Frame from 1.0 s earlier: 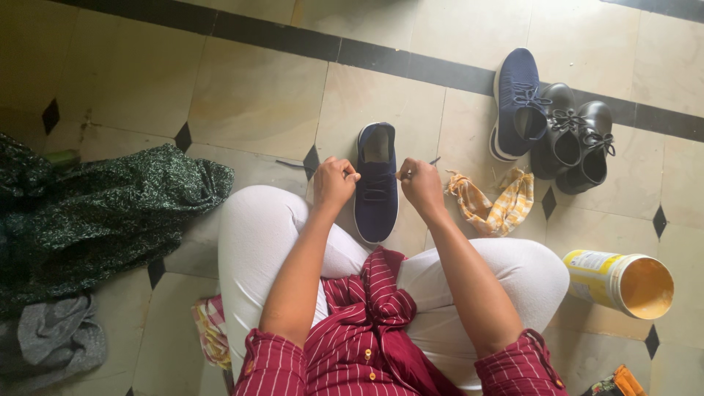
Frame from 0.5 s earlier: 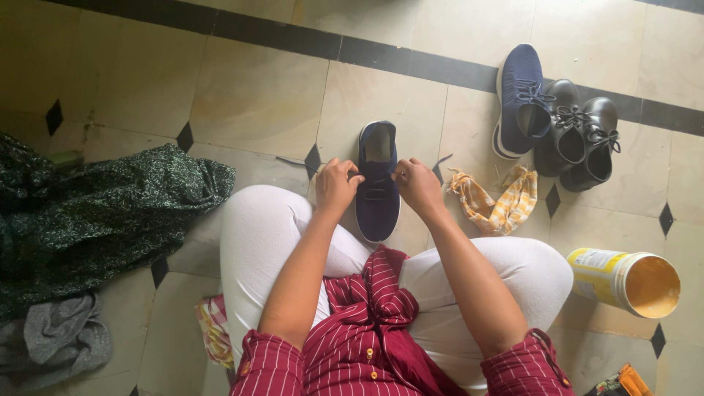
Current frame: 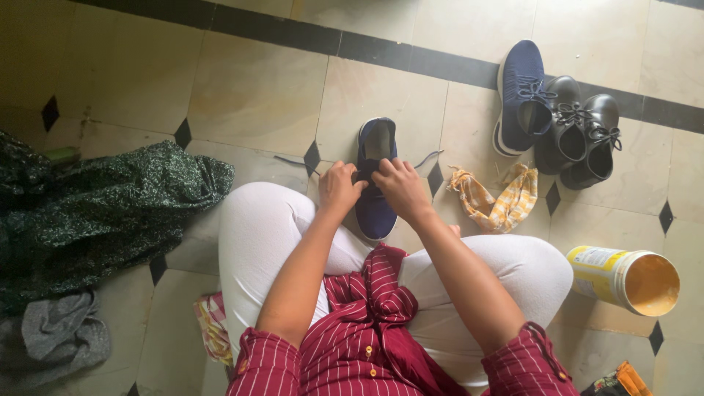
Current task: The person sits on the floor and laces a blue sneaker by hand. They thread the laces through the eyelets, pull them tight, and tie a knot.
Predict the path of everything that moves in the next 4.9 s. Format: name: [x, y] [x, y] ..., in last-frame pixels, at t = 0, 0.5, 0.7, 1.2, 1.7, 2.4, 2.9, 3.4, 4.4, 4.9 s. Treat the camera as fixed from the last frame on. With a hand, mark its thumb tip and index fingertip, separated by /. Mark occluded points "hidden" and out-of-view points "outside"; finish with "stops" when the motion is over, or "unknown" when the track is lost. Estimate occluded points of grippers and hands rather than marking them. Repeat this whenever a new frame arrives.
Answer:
left hand: [368, 183]/[355, 175] [367, 185]/[362, 178] [366, 186]/[361, 181] [365, 179]/[357, 176] [361, 187]/[355, 172] [363, 167]/[353, 169] [362, 168]/[353, 168] stops
right hand: [379, 184]/[378, 180] [375, 177]/[377, 172] [375, 175]/[378, 171] [392, 168]/[390, 163] [380, 185]/[379, 179] [399, 175]/[390, 174] [380, 182]/[382, 178] [385, 181]/[387, 179] [410, 170]/[405, 166] [411, 170]/[407, 166]

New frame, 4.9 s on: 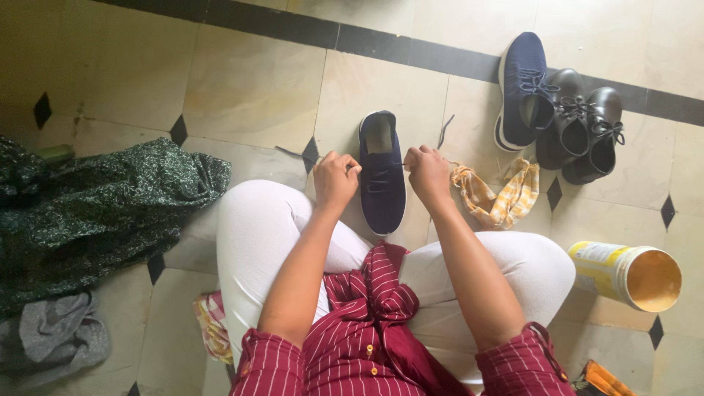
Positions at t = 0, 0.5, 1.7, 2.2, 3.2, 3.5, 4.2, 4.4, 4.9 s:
dark blue shoelace: [381, 172] [378, 172] [373, 173] [376, 175] [383, 174] [386, 179] [388, 194] [391, 199] [390, 173]
left hand: [358, 167]/[355, 167] [360, 162]/[355, 159] [359, 164]/[355, 162] [355, 164]/[351, 163] [363, 160]/[360, 158] [366, 171]/[363, 160] [384, 172]/[393, 160] [392, 191]/[398, 185] [375, 160]/[381, 163]
right hand: [413, 167]/[409, 162] [396, 175]/[393, 172] [386, 181]/[387, 178] [388, 181]/[390, 176] [423, 169]/[415, 168] [424, 180]/[414, 174] [400, 220]/[397, 212] [399, 223]/[397, 216] [441, 164]/[436, 154]

